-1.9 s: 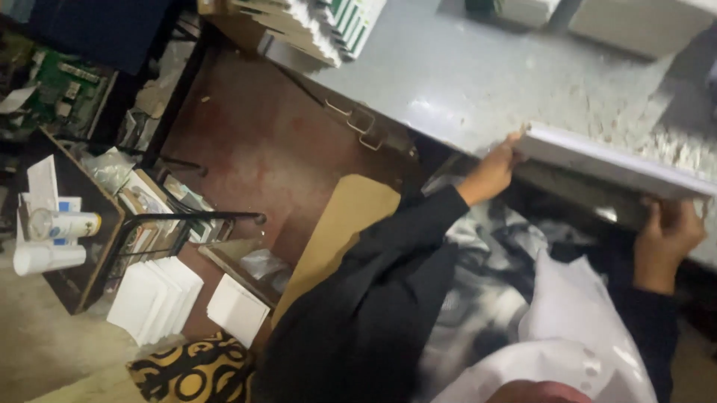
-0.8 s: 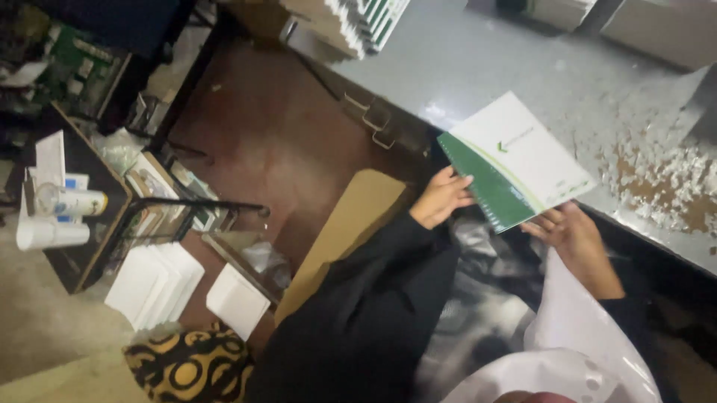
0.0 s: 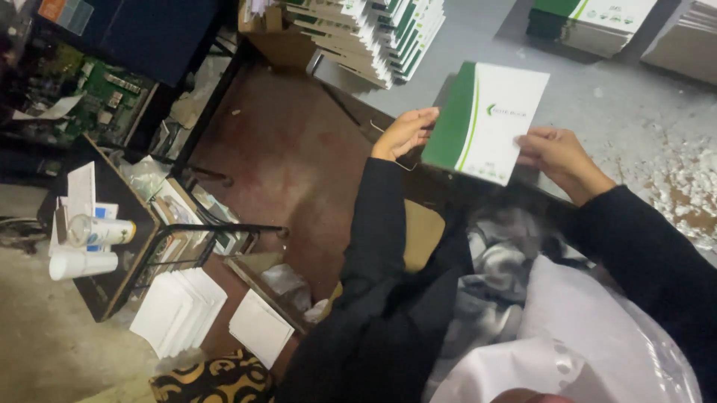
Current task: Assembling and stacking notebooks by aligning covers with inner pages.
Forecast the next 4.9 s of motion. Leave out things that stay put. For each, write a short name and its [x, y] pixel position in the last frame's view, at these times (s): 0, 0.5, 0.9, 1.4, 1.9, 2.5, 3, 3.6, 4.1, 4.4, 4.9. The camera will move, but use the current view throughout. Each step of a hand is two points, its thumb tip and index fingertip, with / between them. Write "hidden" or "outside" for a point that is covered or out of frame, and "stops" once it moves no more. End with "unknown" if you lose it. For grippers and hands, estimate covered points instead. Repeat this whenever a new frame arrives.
green and white notebook: [486, 123] [480, 85] [476, 85] [470, 82] stops
green and white front cover: hidden hidden hidden hidden [591, 15] [548, 191] [577, 148] [561, 133] [589, 127] stops
left hand: [436, 113]/[442, 108] [414, 111]/[410, 110] [415, 111]/[410, 110] [415, 107]/[406, 109] [421, 105]/[409, 111] [522, 192]/[519, 172] [524, 174]/[523, 153] [522, 175]/[509, 177] [622, 216]/[631, 190] [639, 245]/[670, 209] [641, 241]/[663, 212]
right hand: [517, 139]/[510, 136] [489, 103]/[491, 102] [504, 85]/[505, 94] [595, 39]/[586, 9] [615, 56]/[596, 36] [545, 184]/[526, 173] outside outside outside outside outside

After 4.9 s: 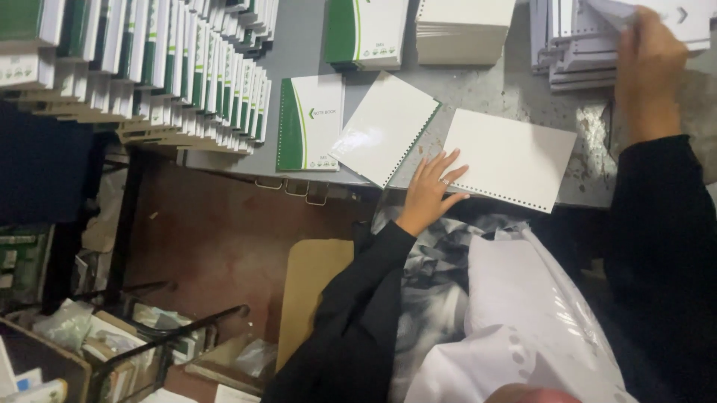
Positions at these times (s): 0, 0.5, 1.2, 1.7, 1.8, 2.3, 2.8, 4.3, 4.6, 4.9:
white punched back cover: [507, 159] [507, 159] [507, 159] [547, 169] [536, 168] [498, 133] stops
block of punched inner pages: [639, 17] [644, 40] [438, 190] [461, 175] [442, 168] [457, 184] [514, 149] [513, 163] stops
left hand: [468, 195]/[468, 168] [417, 165]/[458, 173] [390, 202]/[388, 181] [411, 193]/[407, 169] [395, 191]/[391, 172] [405, 197]/[402, 176] [443, 154]/[446, 139] [436, 162]/[444, 141] [436, 160]/[438, 141] [433, 160]/[436, 142]
right hand: [638, 22]/[625, 27] [678, 62]/[642, 57] [547, 207]/[515, 190] [540, 212]/[544, 176] [518, 224]/[518, 186] [576, 175]/[526, 173] [574, 169]/[567, 153] [569, 171]/[563, 177] [564, 171]/[558, 147] [564, 173]/[556, 151]

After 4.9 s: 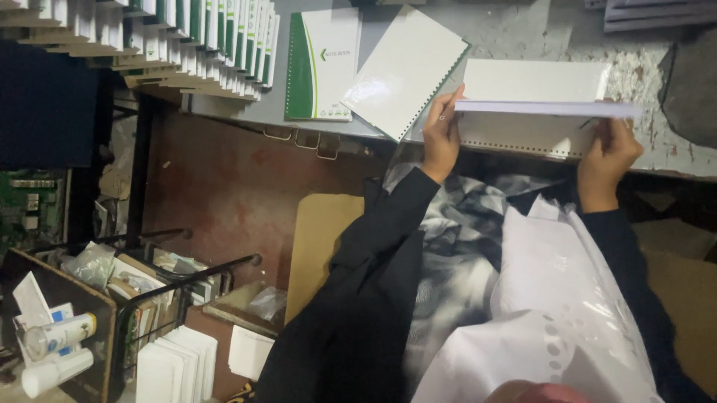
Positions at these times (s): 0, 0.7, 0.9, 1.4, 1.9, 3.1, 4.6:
green and white front cover: [403, 72] [403, 72] [403, 72] [403, 72] [403, 72] [408, 73] [522, 123]
block of punched inner pages: [542, 116] [533, 104] [531, 103] [529, 104] [534, 104] [534, 106] hidden
left hand: [456, 110]/[461, 89] [465, 110]/[463, 98] [465, 111]/[462, 97] [458, 106]/[462, 100] [461, 107]/[463, 97] [435, 118]/[384, 78] [425, 139]/[422, 120]
right hand: [605, 130]/[599, 103] [591, 128]/[602, 115] [590, 127]/[600, 118] [599, 121]/[600, 116] [596, 121]/[600, 118] [618, 117]/[601, 119] [586, 161]/[606, 135]

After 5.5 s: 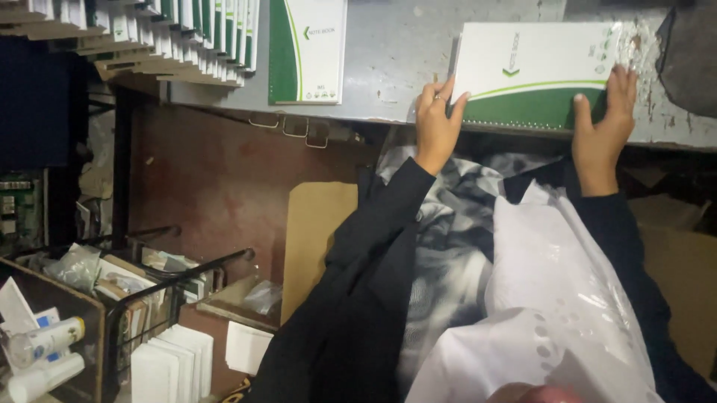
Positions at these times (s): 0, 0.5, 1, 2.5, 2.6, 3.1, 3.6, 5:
green and white front cover: [534, 76] [531, 80] [532, 80] [518, 125] [518, 127] [512, 138] [535, 103] [438, 45]
left hand: [465, 95]/[453, 76] [464, 99]/[452, 82] [464, 100]/[454, 82] [442, 152]/[439, 144] [443, 146]/[438, 140] [452, 149]/[451, 138] [447, 106]/[450, 88] [325, 63]/[276, 35]
right hand: [585, 94]/[613, 66] [581, 98]/[597, 76] [582, 96]/[604, 71] [578, 161]/[622, 136] [600, 156]/[609, 145] [568, 164]/[591, 140] [578, 108]/[580, 115] [495, 84]/[521, 88]

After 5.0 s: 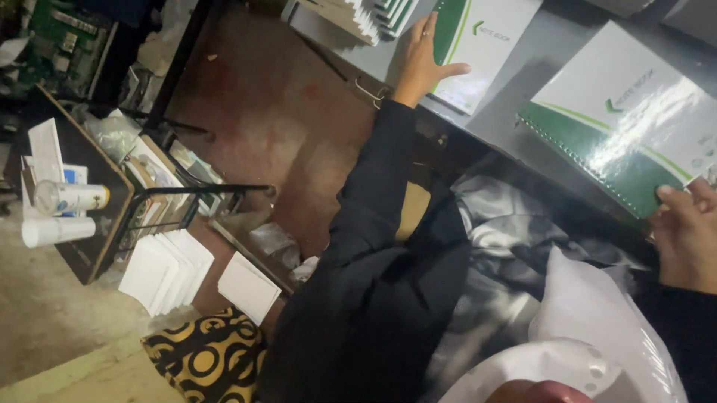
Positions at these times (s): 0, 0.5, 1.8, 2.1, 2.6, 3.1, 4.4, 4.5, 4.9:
green and white front cover: [622, 118] [518, 43] [480, 25] [479, 26] [472, 31] [471, 33] [517, 48] stops
left hand: [468, 65]/[435, 12] [422, 38]/[409, 7] [394, 53]/[399, 33] [395, 52]/[401, 33] [398, 42]/[395, 36] [399, 43]/[396, 37] [453, 63]/[456, 50] [541, 46]/[548, 14] [606, 6]/outside
right hand: [662, 190]/[693, 211] [558, 94]/[582, 90] [506, 69]/[511, 45] [505, 69]/[512, 45] [500, 72]/[506, 52] [497, 78]/[505, 71] outside outside outside

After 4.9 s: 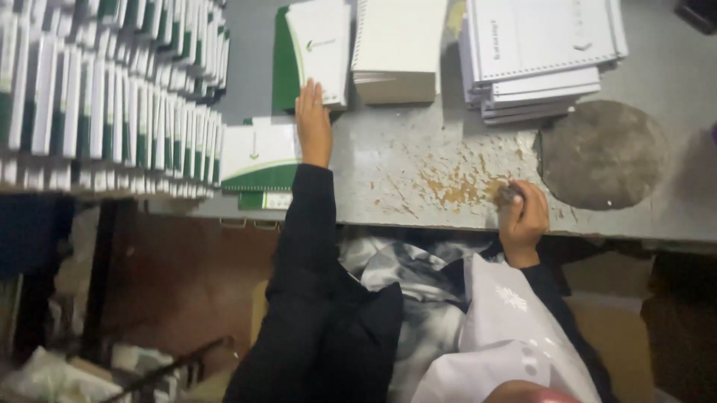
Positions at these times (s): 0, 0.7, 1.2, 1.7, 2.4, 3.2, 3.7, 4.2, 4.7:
green and white front cover: [311, 54] [291, 123] [352, 183] [350, 174] stops
white punched back cover: [399, 34] [399, 34] [394, 44] [427, 93] [461, 218] [443, 205] stops
block of punched inner pages: [546, 36] [546, 36] [546, 36] [546, 36] [546, 36] [556, 61] [530, 73] [469, 169] [403, 273]
left hand: [329, 111]/[320, 84] [285, 183]/[263, 178] [344, 229]/[338, 221] [337, 223]/[348, 233] [396, 213]/[401, 207] [394, 221]/[389, 207] [391, 222]/[389, 210] [376, 226]/[391, 215] [369, 255]/[376, 247]
right hand: [519, 198]/[515, 181] [503, 184]/[500, 169] [410, 85]/[382, 62] [459, 128]/[456, 133] [516, 223]/[507, 244] [490, 87]/[507, 88] [524, 87]/[516, 85] [570, 145]/[575, 144] [382, 322]/[362, 308]

